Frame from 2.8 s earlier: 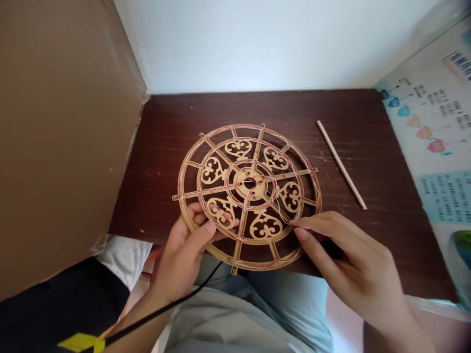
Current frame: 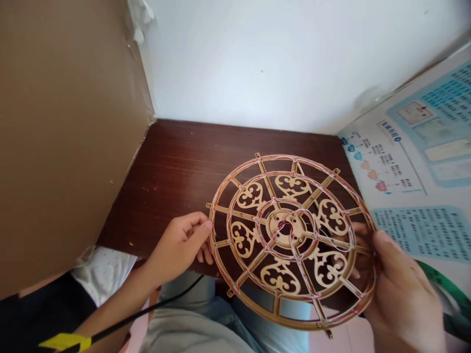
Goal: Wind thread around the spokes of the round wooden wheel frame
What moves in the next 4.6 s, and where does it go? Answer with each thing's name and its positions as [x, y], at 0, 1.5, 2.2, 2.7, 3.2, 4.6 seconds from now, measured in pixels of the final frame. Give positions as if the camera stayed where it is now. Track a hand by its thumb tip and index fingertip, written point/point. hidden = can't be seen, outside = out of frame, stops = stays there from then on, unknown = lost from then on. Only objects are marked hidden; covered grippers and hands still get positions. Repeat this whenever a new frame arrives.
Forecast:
round wooden wheel frame with thread: [285, 228] [282, 255] [277, 273] [278, 277] [278, 279] [275, 300]
left hand: [217, 222]/[209, 241] [212, 222]/[214, 223] [215, 218]/[214, 225] [212, 229]/[217, 230] [209, 232]/[216, 234] [230, 221]/[223, 235]
right hand: [366, 230]/[349, 228] [361, 241]/[347, 240] [357, 244]/[334, 245] [354, 245]/[342, 248] [356, 248]/[336, 247] [345, 253]/[320, 271]

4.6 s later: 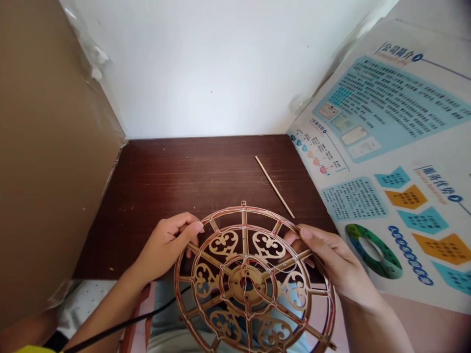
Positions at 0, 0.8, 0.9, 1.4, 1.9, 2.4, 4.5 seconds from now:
left hand: [203, 223]/[201, 238] [195, 231]/[195, 252] [195, 232]/[194, 253] [197, 230]/[187, 261] [190, 239]/[185, 256] [197, 226]/[185, 259] [200, 231]/[195, 252]
right hand: [296, 229]/[285, 250] [296, 228]/[289, 245] [298, 228]/[291, 246] [299, 230]/[296, 247] [303, 233]/[296, 246] [302, 230]/[296, 253] [304, 232]/[294, 243]

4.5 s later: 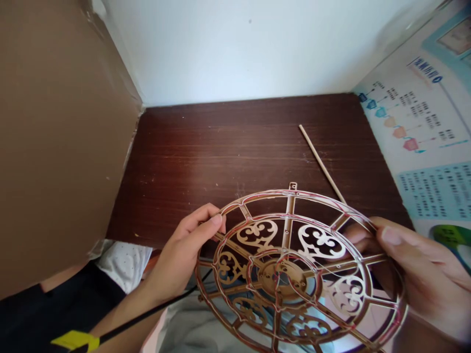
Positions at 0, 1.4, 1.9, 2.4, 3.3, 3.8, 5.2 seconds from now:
round wooden wheel frame with thread: [283, 278] [295, 292] [297, 297] [290, 291] [290, 293] [294, 291] [310, 349]
left hand: [225, 213]/[219, 234] [255, 222]/[276, 213] [232, 209]/[240, 214] [268, 210]/[247, 244] [255, 215]/[244, 246] [259, 218]/[257, 241] [173, 256]/[190, 233]
right hand: [369, 229]/[344, 238] [365, 237]/[340, 265] [362, 238]/[335, 260] [352, 241]/[330, 262] [353, 242]/[332, 263] [352, 241]/[332, 262] [367, 255]/[352, 282]

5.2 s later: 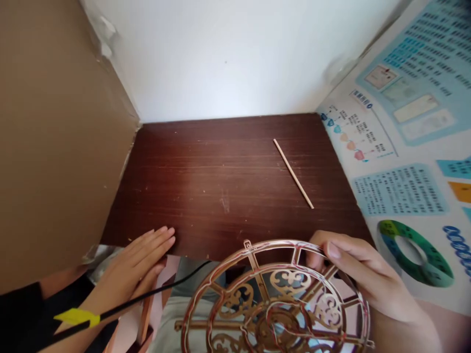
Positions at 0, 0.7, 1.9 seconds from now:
round wooden wheel frame with thread: [277, 328] [278, 328] [289, 314]
right hand: [319, 244]/[312, 270] [315, 239]/[311, 267] [329, 217]/[313, 243]

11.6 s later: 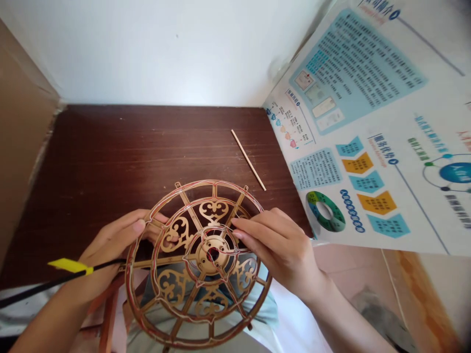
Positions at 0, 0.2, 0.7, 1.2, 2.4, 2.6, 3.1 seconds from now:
round wooden wheel frame with thread: [213, 255] [212, 256] [212, 257] [212, 256] [213, 236] [223, 230] [225, 168]
left hand: [153, 218]/[164, 220] [151, 219]/[164, 221] [152, 220]/[167, 221] [150, 222]/[164, 221] [144, 210]/[157, 208] [140, 202]/[166, 205] [162, 253]/[165, 239]
right hand: [237, 232]/[231, 226] [234, 231]/[226, 227] [236, 238]/[224, 235] [233, 241]/[223, 235] [289, 195]/[269, 187] [279, 193]/[269, 186] [292, 173]/[280, 168]

